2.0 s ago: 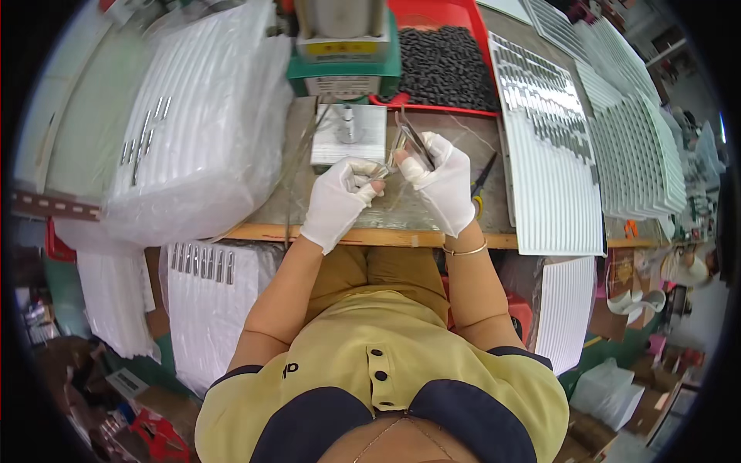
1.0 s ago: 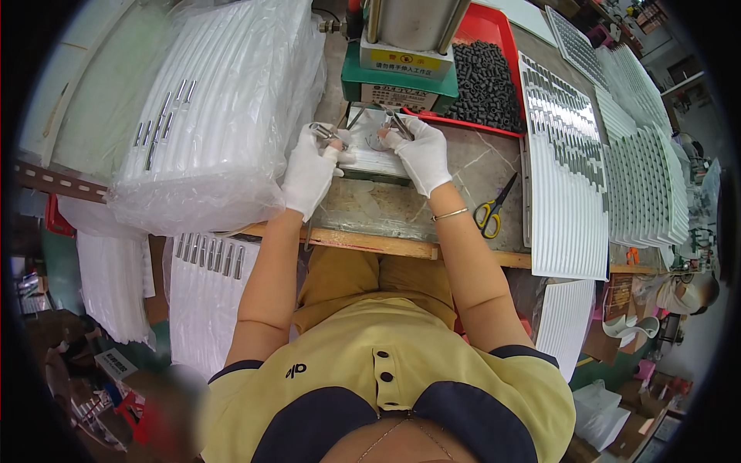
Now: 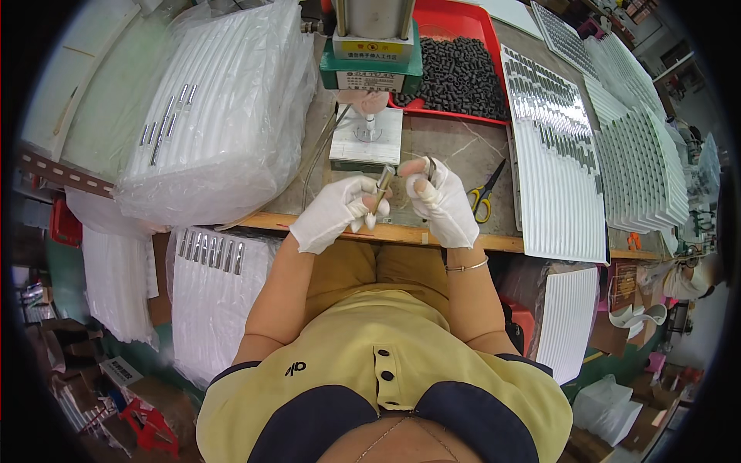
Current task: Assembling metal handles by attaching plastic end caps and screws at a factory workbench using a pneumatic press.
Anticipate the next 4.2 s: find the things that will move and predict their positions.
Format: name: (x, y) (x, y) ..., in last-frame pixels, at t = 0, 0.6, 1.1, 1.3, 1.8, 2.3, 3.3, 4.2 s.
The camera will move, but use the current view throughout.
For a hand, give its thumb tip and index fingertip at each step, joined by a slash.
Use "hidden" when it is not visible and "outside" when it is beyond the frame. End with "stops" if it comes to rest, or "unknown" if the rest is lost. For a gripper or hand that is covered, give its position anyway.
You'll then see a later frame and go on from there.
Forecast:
metal tweezers: (430, 168) (456, 167) (475, 167) (467, 133) (461, 116) (449, 131) (538, 127) (415, 166)
shiny metal tube: (383, 188) (395, 204) (175, 168) (115, 162) (139, 154) (195, 153) (388, 170) (362, 168)
shiny metal tube: (155, 153) (155, 153) (155, 153) (154, 153) (153, 154) (236, 165) (402, 174) (386, 169)
left hand: (381, 198)/(383, 195) (392, 210)/(399, 215) (314, 220)/(325, 190) (127, 158)/(130, 150) (150, 158)/(144, 160) (244, 175)/(244, 167) (408, 185)/(402, 177) (391, 179)/(380, 169)
right hand: (414, 176)/(406, 174) (472, 147)/(437, 137) (500, 136)/(476, 158) (473, 138)/(477, 146) (463, 118)/(465, 122) (461, 142)/(458, 143) (536, 137)/(548, 143) (394, 171)/(397, 162)

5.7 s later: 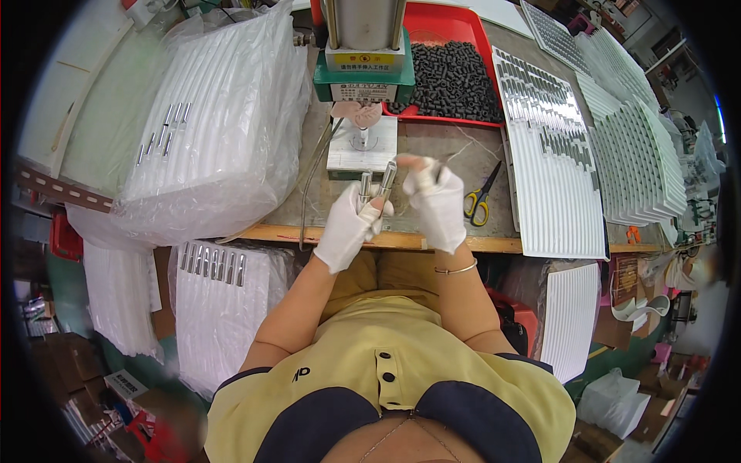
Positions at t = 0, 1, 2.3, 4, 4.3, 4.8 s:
metal tweezers: (441, 169) (475, 145) (456, 188) (406, 175) (391, 125) (416, 144)
shiny metal tube: (364, 134) (364, 134) (364, 134) (364, 134) (352, 119) (344, 164)
shiny metal tube: (140, 155) hidden (411, 190) (379, 178) (376, 127) (361, 119)
left hand: (383, 199)/(377, 198) (146, 183)/(141, 158) (409, 201)/(408, 185) (389, 190)/(380, 174) (362, 130)/(347, 113) (346, 173)/(348, 177)
right hand: (409, 160)/(397, 167) (473, 142)/(470, 161) (475, 192)/(474, 190) (394, 178)/(397, 166) (375, 136)/(383, 124) (382, 155)/(389, 136)

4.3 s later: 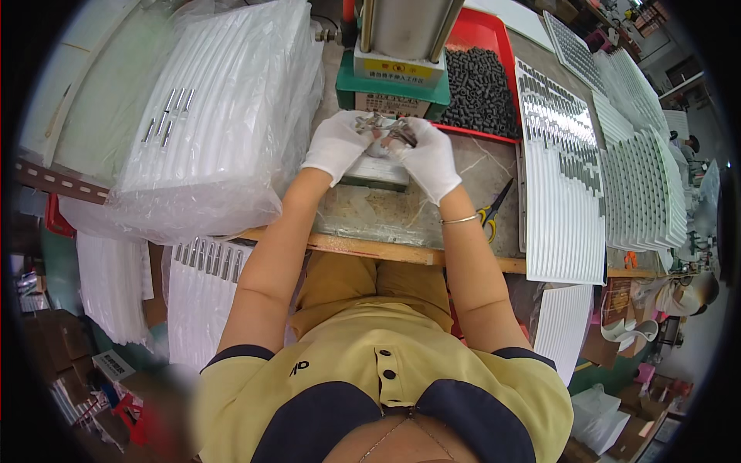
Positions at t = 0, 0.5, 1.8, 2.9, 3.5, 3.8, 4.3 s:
metal tweezers: (406, 133) (432, 158) (475, 191) (445, 107) (472, 200) (568, 162) (537, 148)
shiny metal tube: (366, 123) (355, 174) hidden hidden hidden hidden hidden
shiny metal tube: (391, 134) (377, 126) stops
shiny metal tube: (166, 134) (166, 134) (166, 134) (325, 211) (432, 195) (426, 195) (409, 180)
left hand: (376, 135)/(361, 114) (357, 183)/(358, 186) (386, 239)/(377, 224) (331, 222)/(321, 208) (430, 208)/(424, 192) (427, 211)/(422, 199) (409, 196)/(401, 185)
right hand: (389, 144)/(398, 131) (397, 167)/(404, 145) (508, 167)/(476, 176) (448, 111)/(453, 110) (476, 203)/(477, 197) (558, 163)/(564, 167) (538, 158)/(532, 155)

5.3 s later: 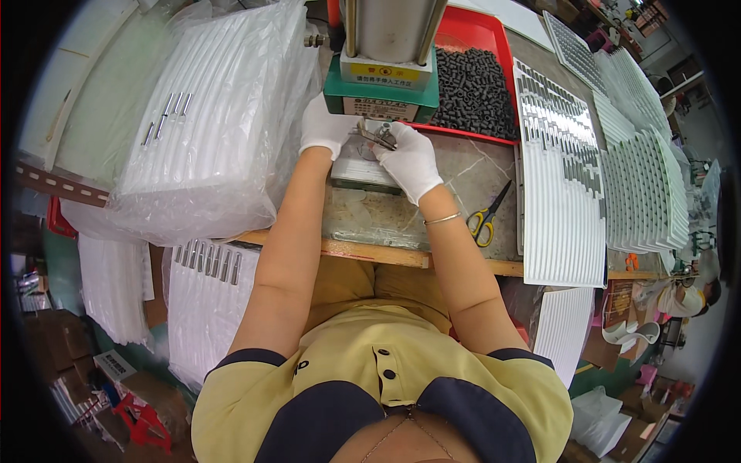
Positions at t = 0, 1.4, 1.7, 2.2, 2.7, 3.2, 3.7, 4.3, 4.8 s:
metal tweezers: (377, 139) (441, 184) (438, 191) (482, 176) (461, 194) (475, 194) (471, 191) hidden hidden
left hand: (353, 111)/(341, 100) (411, 231)/(399, 211) (413, 241)/(398, 228) (272, 294)/(257, 278) (256, 276)/(238, 272) (264, 266)/(244, 261) (264, 280)/(255, 276) (224, 278)/(212, 272) (183, 268)/(171, 268)
right hand: (373, 147)/(382, 136) (415, 194)/(409, 195) (455, 166)/(427, 169) (489, 164)/(467, 179) (479, 188)/(460, 195) stops

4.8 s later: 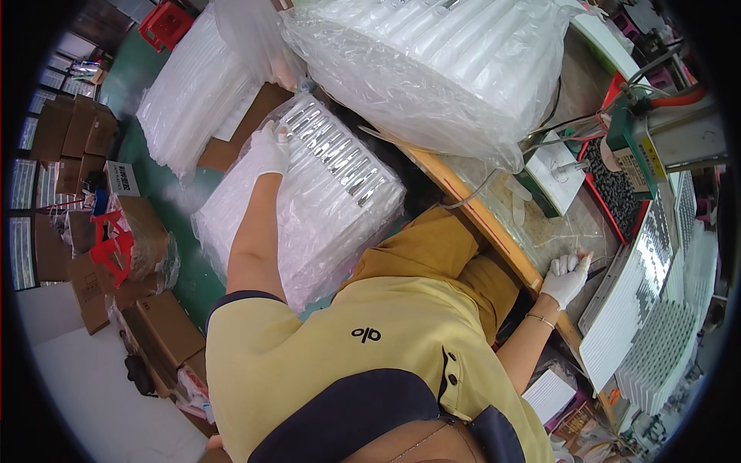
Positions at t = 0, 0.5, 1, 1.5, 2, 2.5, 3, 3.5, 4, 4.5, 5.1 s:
metal tweezers: hidden hidden (583, 255) (581, 254) (616, 200) (617, 203) (623, 257) (606, 279) (644, 287) (627, 262) (578, 214)
shiny metal tube: outside outside outside outside outside outside outside (583, 256) (568, 248) (570, 230) (574, 206)
small black plastic insert: hidden hidden hidden hidden hidden hidden (618, 241) (601, 266) hidden hidden hidden
left hand: (285, 131)/(271, 124) (261, 137)/(255, 127) (377, 217)/(375, 189) (390, 210)/(402, 194) (401, 219)/(408, 198) (440, 1)/outside (457, 1)/outside (570, 258)/(575, 247) (561, 252)/(561, 240) (561, 237)/(560, 225) (557, 200)/(559, 170)
right hand: (592, 255)/(580, 252) (592, 256)/(581, 253) (591, 253)/(581, 250) (592, 264)/(572, 247) (616, 204)/(614, 203) (616, 201)/(614, 200) (622, 267)/(624, 261) (609, 291)/(612, 290) (639, 288)/(638, 292) (626, 266)/(626, 261) (567, 206)/(571, 201)

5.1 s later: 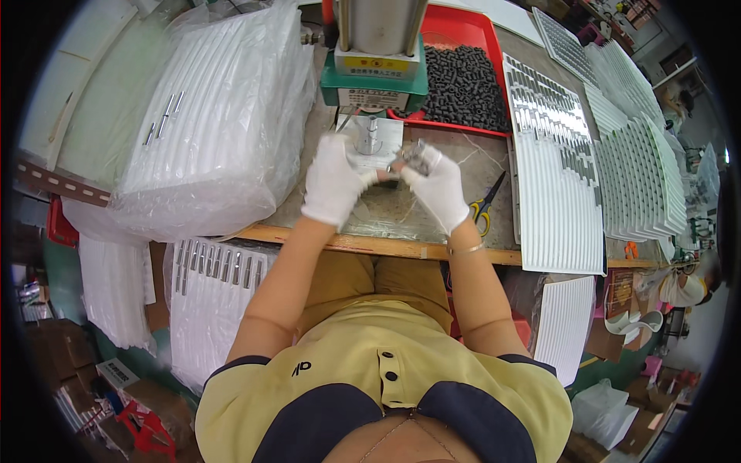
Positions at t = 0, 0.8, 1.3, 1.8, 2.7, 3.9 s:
metal tweezers: (415, 163) (416, 175) (460, 180) (460, 135) (445, 123) hidden
shiny metal tube: (372, 134) (377, 196) (397, 211) (373, 222) hidden (426, 194)
shiny metal tube: (399, 163) (370, 134) stops
shiny metal tube: (148, 134) (148, 134) (148, 134) (148, 134) (154, 123) (436, 195)
left hand: (384, 170)/(366, 145) (372, 207)/(373, 199) (392, 222)/(395, 221) (368, 245)/(372, 214) (163, 128)/(152, 135) (442, 206)/(438, 193)
right hand: (395, 168)/(399, 158) (386, 185)/(387, 170) (459, 164)/(422, 156) (460, 135)/(447, 153) (449, 125)/(454, 132) (540, 196)/(537, 194)

